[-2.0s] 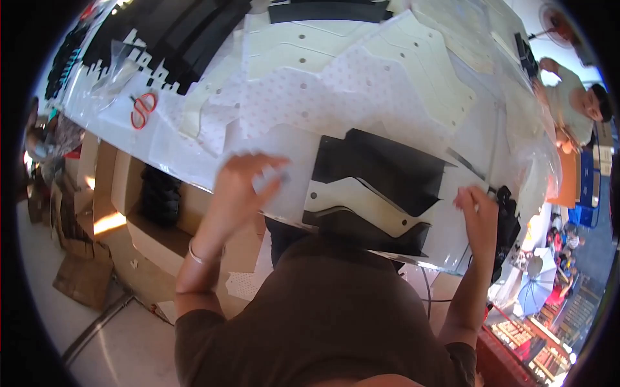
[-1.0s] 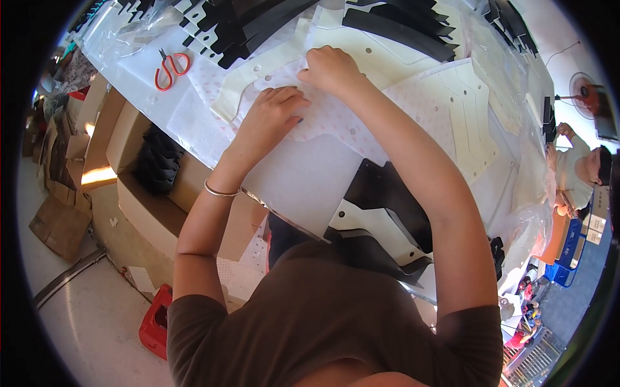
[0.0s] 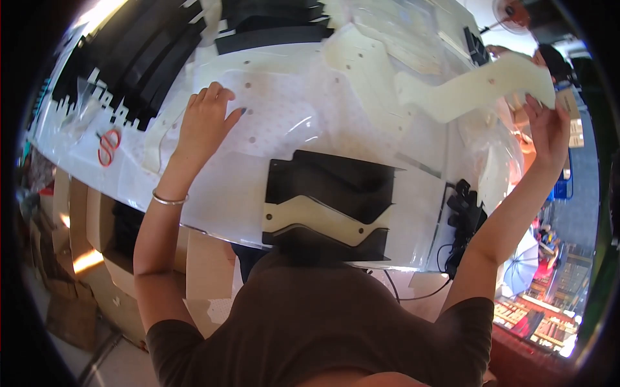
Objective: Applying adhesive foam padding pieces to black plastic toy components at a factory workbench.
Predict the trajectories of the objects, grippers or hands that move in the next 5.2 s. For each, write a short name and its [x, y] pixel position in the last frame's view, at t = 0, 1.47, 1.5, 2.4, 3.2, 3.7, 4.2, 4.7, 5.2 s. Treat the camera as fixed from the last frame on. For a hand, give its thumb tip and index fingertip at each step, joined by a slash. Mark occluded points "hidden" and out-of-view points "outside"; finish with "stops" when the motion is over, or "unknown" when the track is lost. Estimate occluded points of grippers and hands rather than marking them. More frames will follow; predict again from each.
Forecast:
cream foam strip with two holes: [473, 89] [311, 218] [311, 218] [320, 226] [322, 226] [322, 224] [323, 220] [321, 209] [316, 205]
left hand: [237, 117]/[236, 94] [343, 232]/[344, 221] [343, 232]/[343, 221] [335, 232]/[328, 221] [339, 231]/[332, 220] [342, 231]/[334, 222] [344, 230]/[338, 220] [336, 247]/[312, 221] [275, 204]/[269, 193]
right hand: [562, 109]/[544, 78] [383, 218]/[389, 216] [382, 218]/[388, 216] [378, 222]/[385, 219] [376, 221]/[383, 218] [378, 211]/[387, 208] [376, 218]/[378, 213] [368, 222]/[367, 213] [366, 222]/[368, 213]

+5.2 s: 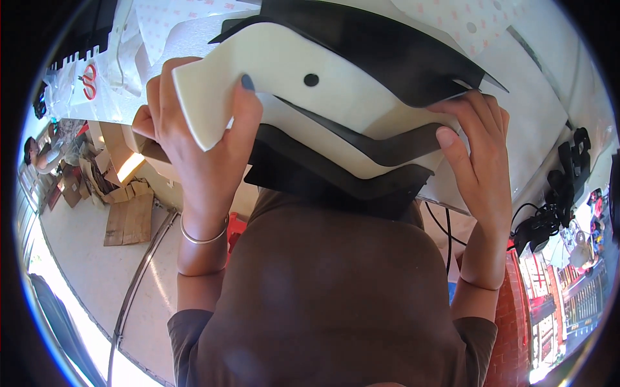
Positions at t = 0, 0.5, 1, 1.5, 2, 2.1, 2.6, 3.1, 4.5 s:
cream foam strip with two holes: [325, 85] [309, 69] [302, 63] [305, 62] stops
left hand: [243, 88]/[226, 73] [259, 81]/[238, 73] [208, 85]/[201, 87] [220, 68]/[212, 72] [232, 75]/[216, 80] [230, 74]/[217, 80] [230, 77]/[234, 66] [242, 99]/[271, 74] [246, 103]/[223, 70]
right hand: [431, 133]/[440, 113] [355, 134]/[322, 102] [370, 122]/[329, 81] [375, 128]/[333, 80] [374, 129]/[333, 77] [372, 129]/[333, 78] [380, 137]/[341, 83] [310, 137]/[323, 84] [233, 120]/[227, 60]

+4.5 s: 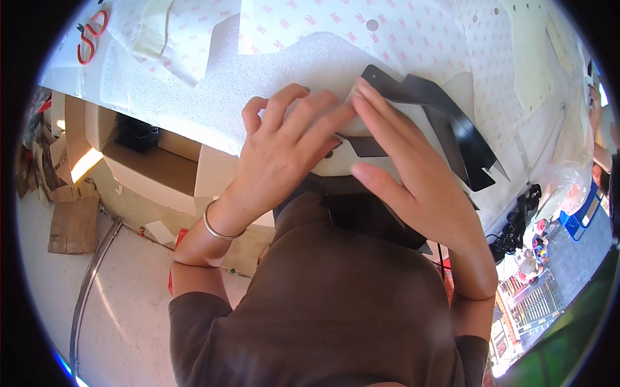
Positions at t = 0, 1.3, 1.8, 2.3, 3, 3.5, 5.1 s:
black finned plastic component: hidden hidden hidden hidden [147, 122] [92, 186] [424, 177]
cream foam strip with two holes: hidden outside outside outside outside outside [557, 82]
white backing sheet with red logos: [325, 19] [325, 19] [325, 19] [325, 19] [325, 19] [325, 19] [472, 29]
right hand: [360, 170]/[362, 103] [597, 194]/[598, 164] [535, 128]/[527, 106] [533, 76]/[516, 53] [534, 32]/[519, 23] [562, 178]/[553, 158] [537, 18]/[533, 16]

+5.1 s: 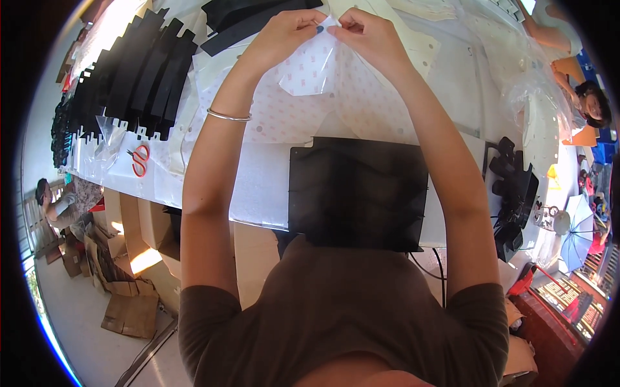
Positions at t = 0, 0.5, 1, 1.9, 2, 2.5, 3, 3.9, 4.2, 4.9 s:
black finned plastic component: [358, 193] [358, 193] [358, 193] [358, 193] [358, 193] [358, 193] [345, 205] [350, 189] [376, 213] [376, 213]
cream foam strip with two holes: [399, 46] [515, 81] [380, 98] [305, 157] [309, 156] [334, 230] [150, 188] [246, 173] [317, 169] [332, 220]
white backing sheet with red logos: [310, 87] [341, 82] [301, 120] stops
left hand: [314, 31]/[323, 24] [278, 50]/[281, 45] [416, 144]/[411, 106] [352, 188]/[348, 120] [359, 188]/[357, 123] [365, 203]/[386, 166] [229, 178]/[199, 133] [303, 191]/[302, 154] [377, 186]/[383, 161] [381, 193]/[403, 166]
right hand: [335, 31]/[342, 28] [584, 108]/[575, 96] [525, 68]/[485, 30] [427, 173]/[425, 168] [425, 167]/[426, 166] [421, 176]/[426, 175] [377, 184]/[373, 177] [355, 220]/[365, 214] [442, 178]/[443, 176] [429, 183]/[434, 183]

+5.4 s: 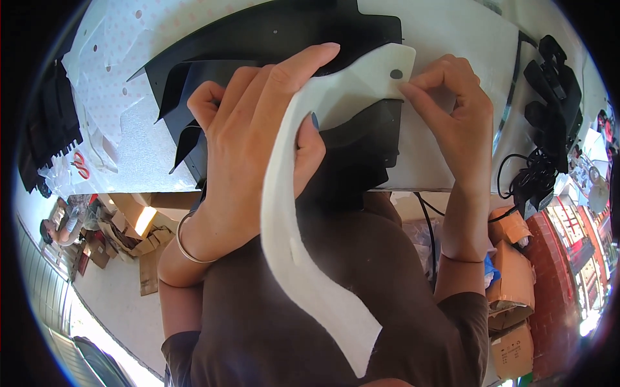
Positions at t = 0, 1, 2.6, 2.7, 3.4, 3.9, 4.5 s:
cream foam strip with two holes: [279, 184] [301, 177] [228, 140] [226, 145] [249, 113] [258, 100] [303, 95]
left hand: [290, 122]/[330, 58] [290, 120]/[335, 58] [251, 196]/[147, 153] [254, 208]/[144, 170] [227, 144]/[217, 129] [212, 133]/[203, 125] [199, 117]/[189, 107]
right hand: [408, 92]/[419, 92] [406, 91]/[422, 91] [373, 118]/[378, 88] [371, 121]/[379, 90] [367, 117]/[373, 92] [371, 114]/[374, 90] [358, 124]/[363, 100]

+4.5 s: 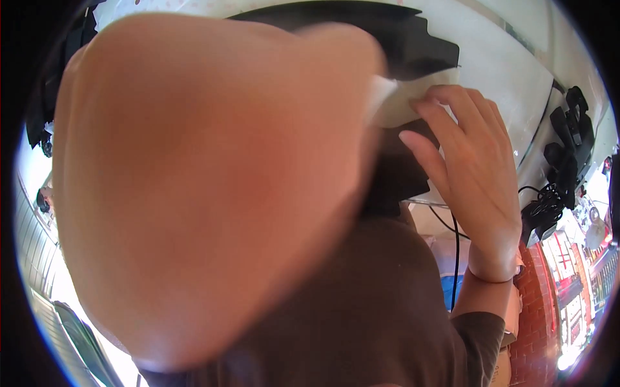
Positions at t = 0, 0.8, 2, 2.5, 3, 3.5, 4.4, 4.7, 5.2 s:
cream foam strip with two holes: [387, 99] [318, 71] [288, 47] [291, 53] stops
left hand: [281, 90]/[274, 75] [248, 59]/[237, 47] [206, 122]/[194, 123] [216, 117]/[206, 130] [223, 111]/[211, 122] [220, 105]/[197, 122] [235, 143]/[214, 110] [238, 140]/[215, 102] [233, 141]/[205, 112]
right hand: [418, 137]/[427, 115] [425, 135]/[433, 109] [296, 70]/[258, 67] [282, 84]/[257, 70] [255, 97]/[263, 68] [265, 125]/[269, 71] [396, 92]/[420, 79] [335, 117]/[369, 63] [415, 91]/[418, 61]

